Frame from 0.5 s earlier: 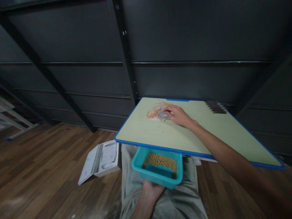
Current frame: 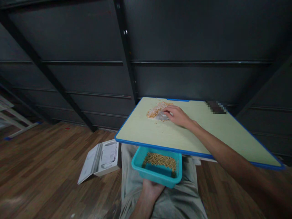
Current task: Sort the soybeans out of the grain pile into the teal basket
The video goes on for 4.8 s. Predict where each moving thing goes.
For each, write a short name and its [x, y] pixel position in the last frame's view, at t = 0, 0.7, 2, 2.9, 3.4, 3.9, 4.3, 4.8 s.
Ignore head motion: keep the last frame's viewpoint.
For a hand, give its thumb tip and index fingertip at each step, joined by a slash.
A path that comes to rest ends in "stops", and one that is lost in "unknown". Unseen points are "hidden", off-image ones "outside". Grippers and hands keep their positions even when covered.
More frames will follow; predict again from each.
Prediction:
teal plastic basket: [157, 166] [158, 165] [156, 164] [137, 164] [131, 160] [146, 167] [153, 171] hidden
clear plastic protractor: [163, 116] [162, 117] [157, 141] [141, 124] [130, 138] [153, 130] [167, 128] [161, 116]
left hand: [154, 163]/[159, 160] [153, 163]/[159, 158] [152, 161]/[156, 154] [133, 163]/[139, 156] [127, 160]/[133, 153] [142, 166]/[147, 159] [147, 169]/[152, 161] unknown
right hand: [165, 113]/[161, 113] [164, 115]/[160, 115] [157, 138]/[153, 135] [142, 121]/[138, 120] [131, 135]/[126, 134] [153, 126]/[149, 126] [167, 125]/[163, 125] [162, 113]/[159, 113]

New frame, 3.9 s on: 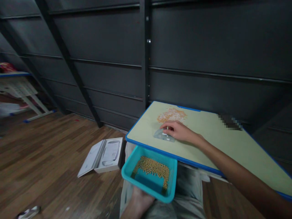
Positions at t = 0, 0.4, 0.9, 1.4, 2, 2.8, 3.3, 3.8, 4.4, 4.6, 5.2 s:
teal plastic basket: [151, 173] [158, 179] hidden hidden [160, 177] [158, 175] stops
clear plastic protractor: [164, 135] [179, 136] [173, 122] [186, 118] [183, 119] [185, 122] [182, 120] [180, 121] [178, 122] stops
left hand: [147, 170]/[153, 164] [152, 174]/[157, 167] unknown
right hand: [165, 132]/[160, 130] [179, 132]/[174, 132] [174, 120]/[170, 119] [187, 115]/[184, 113] [187, 116]/[183, 114] [188, 119]/[184, 119] [185, 117]/[182, 117] [183, 118]/[179, 118] [180, 119]/[176, 119] stops

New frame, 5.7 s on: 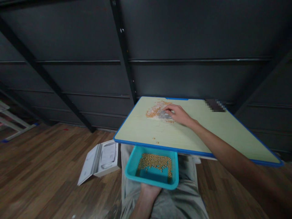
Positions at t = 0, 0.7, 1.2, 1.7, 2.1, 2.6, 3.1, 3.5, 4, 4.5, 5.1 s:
clear plastic protractor: [165, 115] [163, 118] [161, 119] [161, 120] [161, 120] [160, 121] [161, 121] [160, 122] [163, 120] [163, 122] [162, 124]
right hand: [167, 112]/[163, 112] [164, 115]/[159, 115] [162, 116]/[157, 117] [162, 116]/[157, 117] [162, 115]/[158, 116] [161, 117]/[157, 117] [162, 116]/[158, 116] [161, 117]/[157, 117] [166, 116]/[162, 116] [165, 118]/[162, 118] [163, 120]/[161, 119]

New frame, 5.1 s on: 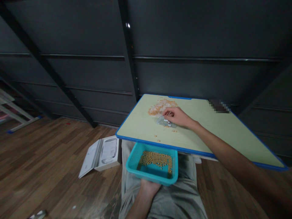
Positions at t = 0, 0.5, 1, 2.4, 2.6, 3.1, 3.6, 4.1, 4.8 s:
teal plastic basket: [153, 163] [153, 163] [153, 163] [155, 164] [155, 164] [164, 166] [165, 166] [174, 167] [173, 167]
clear plastic protractor: [164, 122] [164, 123] [162, 126] [168, 125] [169, 127] [167, 136] [176, 130] [187, 143] [171, 130]
left hand: [149, 159]/[154, 151] [149, 159]/[153, 152] [150, 159]/[154, 153] [151, 161]/[155, 152] [150, 160]/[155, 153] [157, 163]/[161, 159] [159, 163]/[163, 159] [163, 163]/[168, 159] [162, 161]/[168, 159]
right hand: [166, 118]/[163, 117] [165, 119]/[162, 118] [163, 122]/[159, 121] [166, 120]/[164, 121] [167, 123]/[165, 123] [166, 133]/[164, 130] [176, 126]/[173, 125] [186, 137]/[183, 136] [170, 127]/[165, 127]

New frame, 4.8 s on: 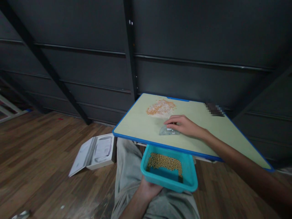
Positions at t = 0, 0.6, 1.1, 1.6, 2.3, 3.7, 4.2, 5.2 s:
clear plastic protractor: [169, 130] [168, 112] [176, 113] [173, 114] [172, 115] [170, 119] [169, 123] [169, 131]
left hand: [158, 161]/[164, 160] [158, 162]/[164, 159] [157, 163]/[161, 159] [157, 164]/[160, 160] [155, 163]/[160, 156] [154, 162]/[160, 156] [154, 161]/[160, 153] [156, 160]/[161, 153]
right hand: [168, 127]/[164, 127] [168, 108]/[166, 108] [177, 109]/[174, 109] [175, 110]/[173, 110] [173, 111]/[171, 112] [170, 115]/[168, 116] [168, 119]/[165, 119] [170, 126]/[167, 125]

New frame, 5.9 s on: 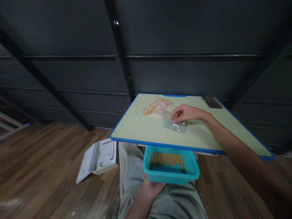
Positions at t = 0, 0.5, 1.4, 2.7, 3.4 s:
teal plastic basket: [171, 164] [169, 164] [147, 160] [138, 159] [137, 158]
clear plastic protractor: [175, 125] [167, 134] [161, 113] [141, 106] [135, 120]
left hand: [158, 161]/[164, 154] [158, 161]/[163, 153] [141, 157]/[144, 151] [130, 157]/[134, 153] [127, 155]/[132, 149]
right hand: [175, 123]/[172, 121] [165, 131]/[162, 129] [162, 109]/[159, 108] [142, 103]/[141, 104] [137, 117]/[135, 119]

